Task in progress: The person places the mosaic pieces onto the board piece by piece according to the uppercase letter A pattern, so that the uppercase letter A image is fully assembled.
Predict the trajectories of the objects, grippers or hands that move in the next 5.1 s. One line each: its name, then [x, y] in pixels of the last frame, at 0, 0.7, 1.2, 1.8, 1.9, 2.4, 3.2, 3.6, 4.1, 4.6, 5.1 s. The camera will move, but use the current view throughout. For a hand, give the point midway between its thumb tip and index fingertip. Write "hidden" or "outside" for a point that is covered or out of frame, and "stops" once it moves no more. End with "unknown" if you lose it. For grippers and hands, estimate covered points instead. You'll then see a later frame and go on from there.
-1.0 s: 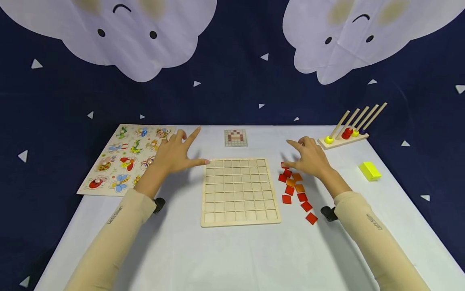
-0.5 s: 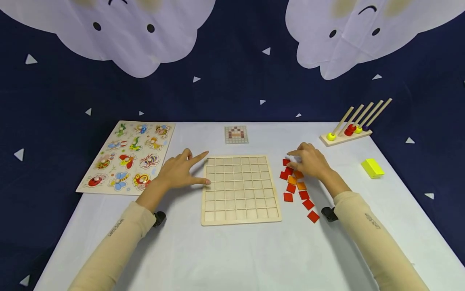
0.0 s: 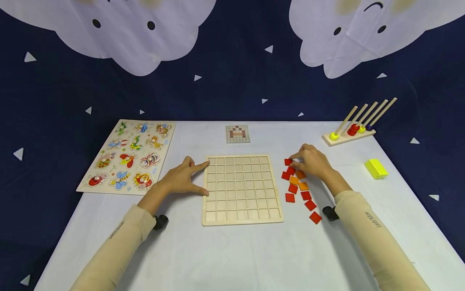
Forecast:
red square mosaic tile: [288, 162] [284, 160] [260, 159] [242, 160] [240, 160] stops
red square mosaic tile: [307, 161] [307, 161] [307, 161] [307, 161] [307, 161] [307, 161] [307, 161] [307, 161] [308, 160] [305, 161] [288, 156]
right hand: [292, 162] [287, 161] [264, 160] [245, 160] [243, 161] [240, 162] [263, 160] [292, 161] [311, 161] [309, 162] [290, 158]

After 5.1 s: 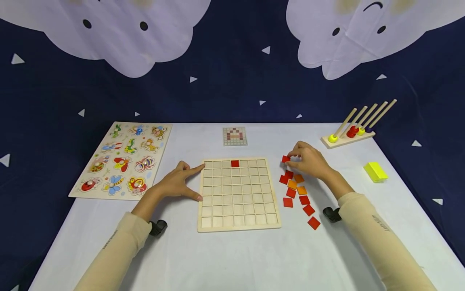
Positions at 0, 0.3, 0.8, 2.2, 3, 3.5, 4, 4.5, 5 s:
red square mosaic tile: [286, 159] [270, 160] [243, 165] [226, 172] stops
right hand: [288, 161] [272, 162] [245, 167] [227, 172] [278, 169] [290, 173] stops

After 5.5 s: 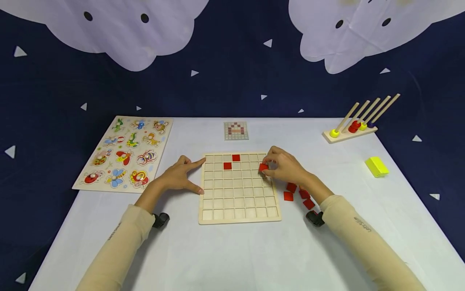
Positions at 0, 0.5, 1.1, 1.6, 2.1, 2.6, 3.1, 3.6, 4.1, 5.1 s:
red square mosaic tile: [263, 168] [234, 170] [218, 173] stops
red square mosaic tile: [284, 174] [284, 174] [284, 174] [284, 174] [284, 174] [284, 174] [283, 174] [283, 174] [280, 174] [235, 177]
right hand: [263, 169] [234, 172] [218, 174] [218, 175] [217, 176] [234, 169] [278, 171] [287, 176] [284, 175] [238, 178]

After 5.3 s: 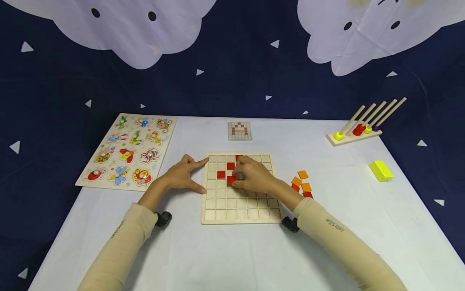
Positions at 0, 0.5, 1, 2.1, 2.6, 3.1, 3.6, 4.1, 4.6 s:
red square mosaic tile: [231, 180] [222, 183] stops
red square mosaic tile: [292, 199] [292, 199] [292, 199] [292, 199] [291, 197] [285, 192] [258, 192] [237, 191] [223, 191]
right hand: [234, 181] [224, 184] [223, 185] [283, 194] [293, 200] [286, 196] [259, 195] [238, 193] [223, 193]

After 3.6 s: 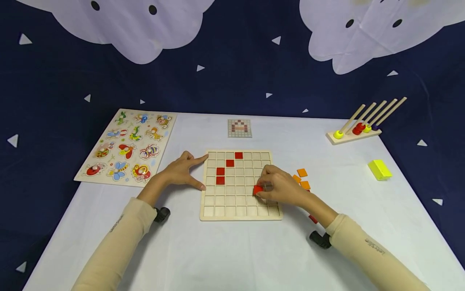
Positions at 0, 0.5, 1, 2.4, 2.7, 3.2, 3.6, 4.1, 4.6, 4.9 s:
red square mosaic tile: [257, 190] [236, 188] [222, 188] stops
red square mosaic tile: [293, 187] [293, 187] [293, 187] [293, 187] [293, 187] [292, 186] [293, 187] [290, 183] [261, 168] [251, 163]
right hand: [258, 193] [237, 190] [223, 190] [277, 186] [293, 186] [296, 189] [297, 190] [294, 185] [264, 169] [253, 165]

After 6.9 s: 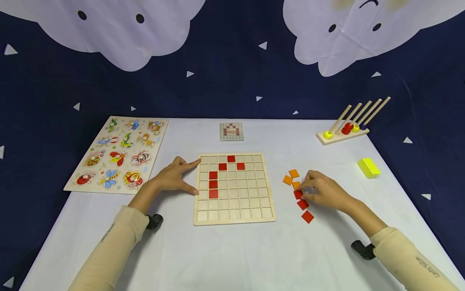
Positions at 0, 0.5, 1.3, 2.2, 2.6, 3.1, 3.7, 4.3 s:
red square mosaic tile: [298, 194] [297, 194] [268, 177] [250, 174] stops
red square mosaic tile: [303, 205] [303, 205] [303, 205] [303, 205] [303, 205] [303, 205] [302, 204] [272, 186]
right hand: [302, 195] [300, 197] [270, 179] [252, 177] [267, 178] [301, 200] [305, 206] [276, 188]

